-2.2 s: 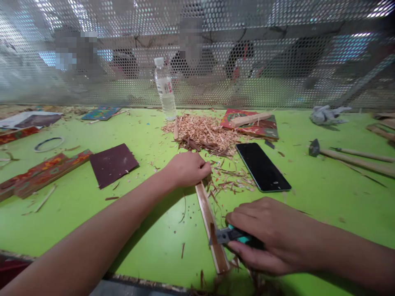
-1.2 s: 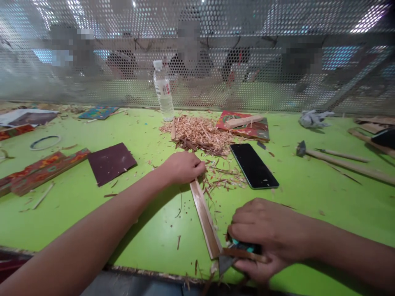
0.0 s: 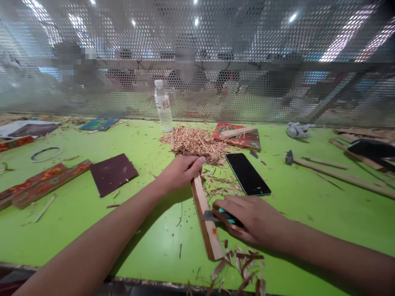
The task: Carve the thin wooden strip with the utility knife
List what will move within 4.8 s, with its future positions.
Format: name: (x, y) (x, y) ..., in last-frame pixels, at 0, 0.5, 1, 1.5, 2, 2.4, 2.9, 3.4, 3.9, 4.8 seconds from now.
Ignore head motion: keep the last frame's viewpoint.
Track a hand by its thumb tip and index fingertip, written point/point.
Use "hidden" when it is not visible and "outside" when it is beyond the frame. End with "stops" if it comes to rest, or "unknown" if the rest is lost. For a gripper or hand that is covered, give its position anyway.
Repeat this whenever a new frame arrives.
thin wooden strip: (206, 214) (207, 214) (200, 215) (205, 231) stops
black and teal utility knife: (227, 218) (228, 217) (231, 211) (227, 201) (224, 197) (223, 199) (223, 198) (222, 200) (222, 205) (220, 198)
left hand: (206, 160)/(198, 175) (211, 168)/(206, 178) (211, 162)/(195, 176) (221, 175)/(206, 184) (220, 179)/(206, 186) (216, 186)/(211, 189) (218, 185)/(208, 190) (217, 188)/(209, 189) (211, 189)/(210, 188) (217, 184)/(209, 189)
right hand: (223, 220)/(216, 213) (219, 225)/(212, 208) (235, 213)/(214, 199) (228, 201)/(222, 204) (221, 199)/(218, 200) (219, 201)/(215, 199) (218, 198)/(217, 199) (217, 200)/(221, 205) (220, 206)/(223, 210) (217, 198)/(222, 204)

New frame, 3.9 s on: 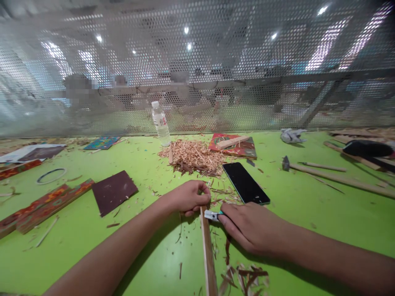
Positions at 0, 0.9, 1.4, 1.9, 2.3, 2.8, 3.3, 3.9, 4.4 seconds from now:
thin wooden strip: (207, 250) (208, 248) (210, 250) (211, 250) (212, 249) (209, 242) (204, 227) (208, 212) (210, 220)
black and teal utility knife: (223, 217) (220, 210) (218, 211) (221, 217) (221, 221) (224, 214) (231, 208) (231, 208) (234, 210)
left hand: (210, 202)/(209, 200) (216, 196)/(208, 201) (217, 197)/(210, 207) (218, 198)/(210, 208) (216, 199)/(209, 208) (220, 190)/(208, 201) (223, 174)/(214, 189) (230, 180)/(211, 197) (212, 187)/(208, 195)
right hand: (220, 219)/(225, 223) (216, 210)/(223, 216) (214, 212)/(220, 216) (216, 218)/(225, 226) (219, 220)/(227, 230) (216, 216)/(223, 219) (220, 210)/(225, 207) (229, 215)/(229, 214) (231, 214)/(236, 215)

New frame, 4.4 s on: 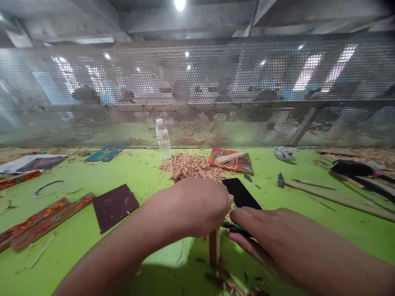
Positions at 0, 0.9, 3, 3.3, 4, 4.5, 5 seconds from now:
thin wooden strip: (214, 238) hidden hidden hidden (192, 246) (213, 183) (221, 214)
black and teal utility knife: (236, 229) (231, 245) hidden (233, 247) (245, 223) (256, 191) (244, 199)
left hand: (216, 205)/(211, 212) (197, 219)/(206, 226) (190, 220)/(200, 239) (202, 217)/(201, 230) (181, 232)/(163, 233) (200, 198)/(186, 215) (242, 244)/(227, 238)
right hand: (233, 233)/(238, 233) (242, 257)/(224, 251) unknown

